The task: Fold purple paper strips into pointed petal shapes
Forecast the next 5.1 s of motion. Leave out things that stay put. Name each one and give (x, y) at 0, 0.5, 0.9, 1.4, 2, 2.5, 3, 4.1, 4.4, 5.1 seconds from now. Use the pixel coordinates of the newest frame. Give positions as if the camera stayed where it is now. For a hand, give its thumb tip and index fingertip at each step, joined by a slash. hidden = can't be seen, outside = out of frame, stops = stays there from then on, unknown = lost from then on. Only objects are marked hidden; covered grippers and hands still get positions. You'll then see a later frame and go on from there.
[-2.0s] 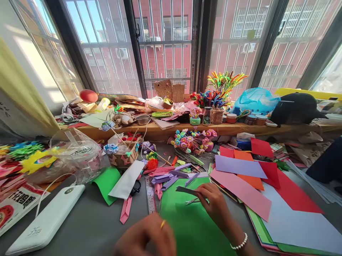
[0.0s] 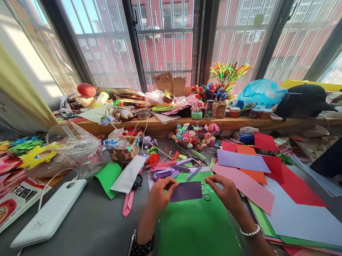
purple paper strip: (186, 191) (194, 197) (191, 195) (187, 187) (199, 181) (199, 182) (198, 186) (206, 193) (206, 193) (207, 197)
left hand: (177, 183)/(179, 187) (185, 189)/(188, 194) (186, 190)/(188, 187) (177, 187)/(180, 187) (194, 182)/(192, 169) (204, 195)/(202, 177) (203, 198)/(205, 181) (197, 188)/(201, 186) (199, 193)/(205, 192) (201, 193)/(205, 193)
right hand: (208, 181)/(205, 182) (199, 190)/(197, 193) (196, 193)/(192, 196) (210, 179)/(206, 179) (202, 180)/(206, 191) (197, 187)/(196, 191) (197, 187)/(199, 194) (208, 189)/(203, 185) (210, 191)/(203, 187) (209, 189)/(204, 189)

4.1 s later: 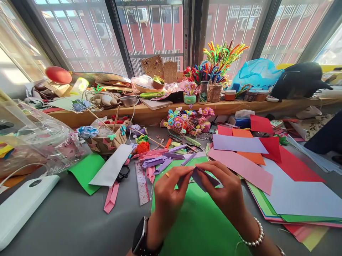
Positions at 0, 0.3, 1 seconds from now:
left hand: (189, 175)/(194, 171) (192, 179)/(198, 178) (194, 179)/(198, 178)

